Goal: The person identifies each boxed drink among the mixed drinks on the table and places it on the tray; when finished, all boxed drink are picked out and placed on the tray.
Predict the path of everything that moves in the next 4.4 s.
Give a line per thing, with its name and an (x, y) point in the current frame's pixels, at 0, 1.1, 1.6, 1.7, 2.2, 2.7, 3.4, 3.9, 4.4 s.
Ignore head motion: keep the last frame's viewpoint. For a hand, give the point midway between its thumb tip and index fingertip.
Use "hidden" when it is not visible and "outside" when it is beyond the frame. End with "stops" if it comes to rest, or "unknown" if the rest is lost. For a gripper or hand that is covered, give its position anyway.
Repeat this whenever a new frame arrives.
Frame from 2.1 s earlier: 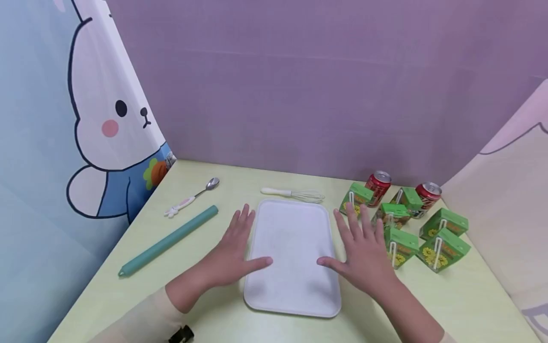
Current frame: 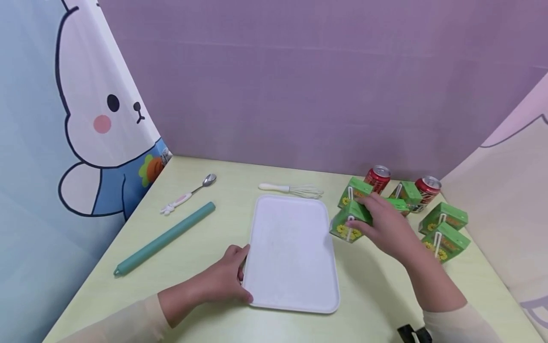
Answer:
green chrysanthemum tea carton: (349, 222) (279, 203) (273, 201) stops
green chrysanthemum tea carton: (355, 192) (355, 192) (355, 192) (355, 192) (355, 192) (355, 192) (353, 197) (351, 196) (334, 190)
right hand: (349, 212) (273, 196) (266, 194) (265, 194) (266, 189) (315, 169) (347, 182) (346, 184) (332, 183)

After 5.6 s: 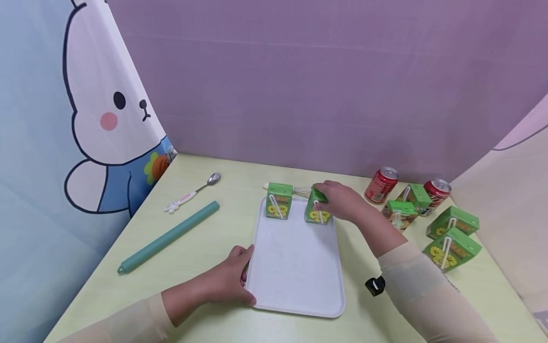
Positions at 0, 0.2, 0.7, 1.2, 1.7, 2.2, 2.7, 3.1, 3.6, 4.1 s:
bright green juice carton: (400, 214) (400, 214) (400, 214) (400, 214) (393, 220) (392, 223) (379, 224) (353, 226) (317, 233) (286, 233)
right hand: (312, 199) (311, 198) (328, 190) (373, 194) (390, 209) (388, 213) (376, 213) (351, 216) (313, 224) (281, 227)

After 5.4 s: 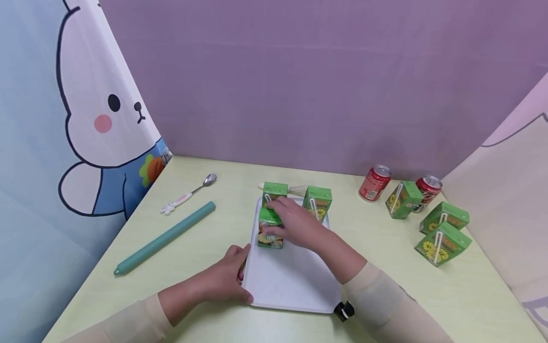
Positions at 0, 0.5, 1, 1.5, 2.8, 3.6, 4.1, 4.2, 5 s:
green chrysanthemum tea carton: (443, 245) (443, 245) (443, 245) (443, 245) (438, 247) (403, 236) (364, 231) (356, 230) (314, 233)
right hand: (263, 220) (306, 205) (378, 201) (440, 215) (439, 228) (402, 224) (362, 223) (354, 223) (309, 226)

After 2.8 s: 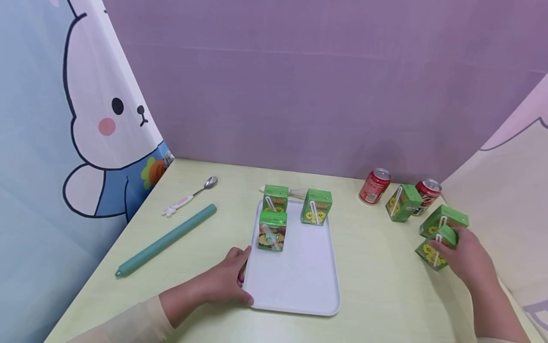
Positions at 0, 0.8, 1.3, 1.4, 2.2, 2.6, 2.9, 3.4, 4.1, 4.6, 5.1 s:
green chrysanthemum tea carton: (437, 248) (402, 237) (363, 232) (355, 231) (314, 235) (314, 235) stops
right hand: (439, 230) (402, 226) (362, 225) (354, 225) (310, 228) (308, 228) (308, 228) (356, 196) (404, 189) (404, 195) (404, 196)

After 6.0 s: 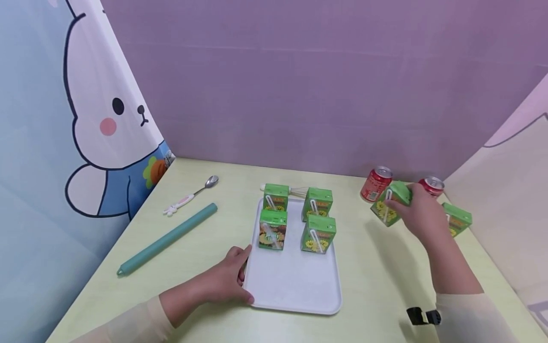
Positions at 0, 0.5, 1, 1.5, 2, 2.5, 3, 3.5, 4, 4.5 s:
green chrysanthemum tea carton: (391, 203) (374, 216) (336, 238) (294, 259) (271, 268) stops
right hand: (393, 197) (375, 210) (333, 234) (290, 256) (265, 265) (261, 264) (261, 264) (305, 229) (391, 190) (451, 193)

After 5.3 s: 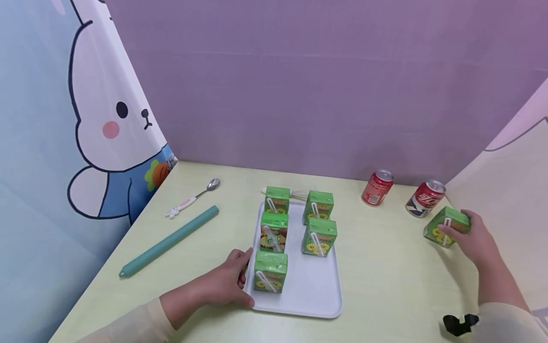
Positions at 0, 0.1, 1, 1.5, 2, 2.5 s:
green chrysanthemum tea carton: (445, 227) (445, 228) (436, 227) (409, 224) (372, 243) (338, 265)
right hand: (456, 217) (456, 218) (443, 221) (412, 216) (371, 238) (334, 262)

